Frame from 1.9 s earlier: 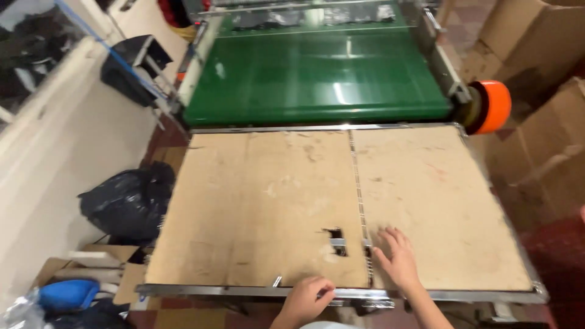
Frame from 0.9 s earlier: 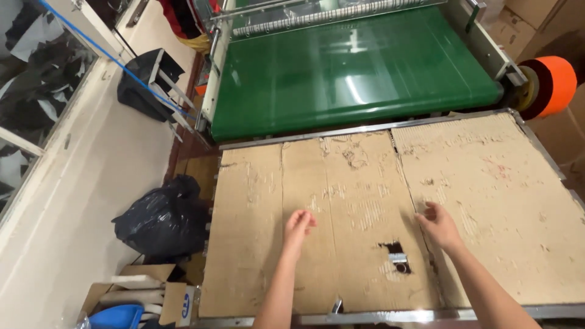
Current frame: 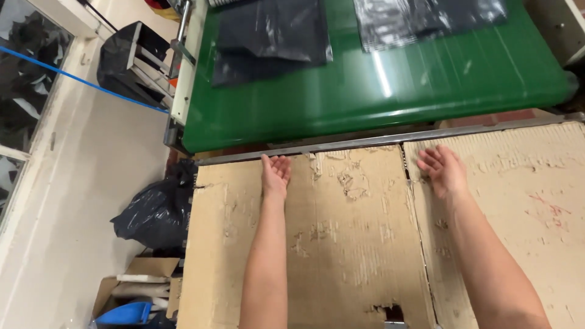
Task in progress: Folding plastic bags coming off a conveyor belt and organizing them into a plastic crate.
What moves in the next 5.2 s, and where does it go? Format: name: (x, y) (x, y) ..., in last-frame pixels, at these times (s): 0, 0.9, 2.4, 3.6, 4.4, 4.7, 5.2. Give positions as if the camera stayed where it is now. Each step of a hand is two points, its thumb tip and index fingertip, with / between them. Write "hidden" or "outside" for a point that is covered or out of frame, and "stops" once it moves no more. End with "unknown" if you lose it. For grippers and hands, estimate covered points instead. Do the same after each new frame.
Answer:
black plastic bag bundle: (271, 38) (220, 258) outside outside (271, 260) (281, 241) (275, 248)
left hand: (263, 154)/(277, 158) outside/(221, 321) outside outside (197, 226)/(189, 226) (218, 209)/(210, 207) (241, 215)/(267, 221)
right hand: (440, 145)/(437, 149) outside/(365, 323) outside outside (327, 197)/(333, 197) (326, 174)/(335, 157) (307, 189)/(306, 183)

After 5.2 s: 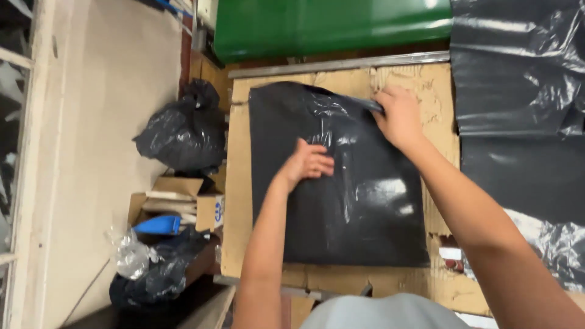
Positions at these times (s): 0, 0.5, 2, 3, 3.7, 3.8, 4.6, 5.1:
black plastic bag bundle: (340, 178) (327, 224) (327, 227) (315, 235) stops
black plastic bag bundle: (523, 133) (523, 133) (523, 133) (534, 147) outside (568, 221) outside (512, 173)
left hand: (298, 141)/(324, 149) (247, 188)/(240, 182) (286, 215)/(279, 213) (494, 240)/(490, 220) (425, 255)/(439, 240) (410, 268)/(432, 243) (527, 257)/(576, 229) (471, 159)/(460, 154)
right hand: (376, 115)/(375, 108) (374, 268)/(376, 245) (427, 283)/(422, 272) outside outside outside outside outside

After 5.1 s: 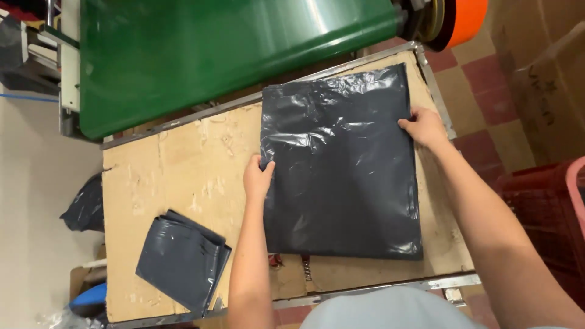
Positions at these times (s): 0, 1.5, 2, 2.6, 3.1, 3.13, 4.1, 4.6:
black plastic bag bundle: (183, 260) (183, 260) (183, 260) (183, 260) (183, 260) (183, 260) (186, 271) (188, 278)
black plastic bag bundle: (340, 164) (326, 209) (330, 212) (356, 223) (356, 222) (353, 225) (168, 257) (165, 251)
left hand: (272, 164)/(265, 163) (277, 173)/(264, 164) (296, 248)/(288, 211) (310, 186)/(324, 214) (322, 200)/(314, 192) (322, 204)/(315, 201) (150, 236)/(140, 235) (168, 254)/(151, 240)
right hand: (398, 125)/(404, 121) (363, 246)/(374, 221) (367, 192)/(386, 165) (366, 273)/(360, 269) (374, 256)/(373, 254) (374, 257)/(373, 254) (205, 255)/(213, 244) (190, 255)/(196, 240)

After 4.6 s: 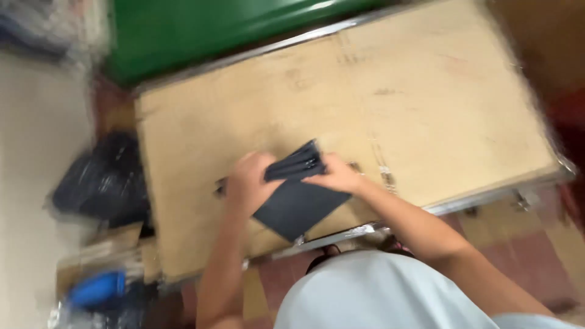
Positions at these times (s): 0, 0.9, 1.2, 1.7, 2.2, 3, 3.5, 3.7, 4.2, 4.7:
black plastic bag bundle: (292, 169) outside outside outside outside hidden hidden hidden hidden hidden
left hand: (287, 178)/(274, 160) outside outside outside outside (312, 254)/(308, 245) (282, 233)/(281, 224) (256, 184)/(259, 181) (235, 95)/(238, 99) (197, 63)/(210, 71)
right hand: (306, 181)/(307, 167) outside outside outside outside (387, 172)/(404, 151) (388, 163)/(402, 152) (384, 140)/(389, 134) (370, 68)/(371, 69) (367, 8)/(358, 18)

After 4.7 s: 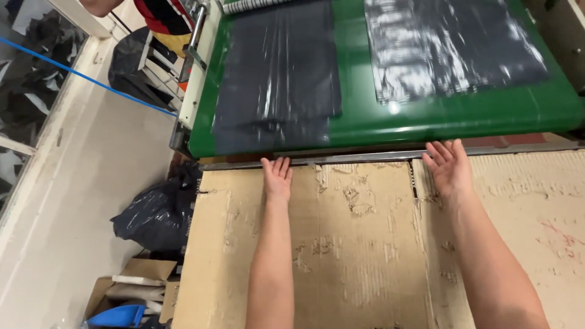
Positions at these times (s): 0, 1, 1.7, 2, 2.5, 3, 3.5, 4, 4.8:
black plastic bag bundle: (277, 78) outside (201, 298) (206, 278) (213, 303) outside (229, 293) (254, 263) outside
left hand: (262, 157)/(274, 159) outside (182, 303)/(180, 299) (189, 316)/(197, 302) (189, 316)/(194, 300) outside (275, 301)/(259, 277) (289, 260)/(284, 247) (185, 300)/(186, 280)
right hand: (459, 141)/(446, 144) outside (323, 246)/(344, 231) (329, 319)/(340, 310) (321, 323)/(331, 321) outside (320, 236)/(335, 209) (310, 201)/(321, 192) (341, 322)/(331, 304)

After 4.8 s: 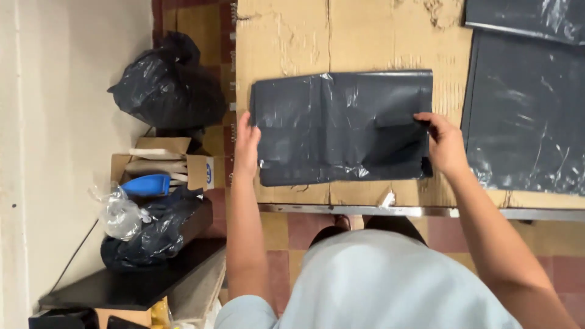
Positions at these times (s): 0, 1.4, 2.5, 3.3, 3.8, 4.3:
black plastic bag bundle: (342, 128) (351, 139) stops
black plastic bag bundle: (528, 96) (528, 96) outside outside outside outside
left hand: (254, 129)/(248, 113) (321, 207)/(312, 204) (513, 186)/(506, 144) (528, 169)/(542, 162) outside outside
right hand: (427, 132)/(418, 117) (328, 199)/(324, 177) outside outside (546, 262)/(547, 251) outside

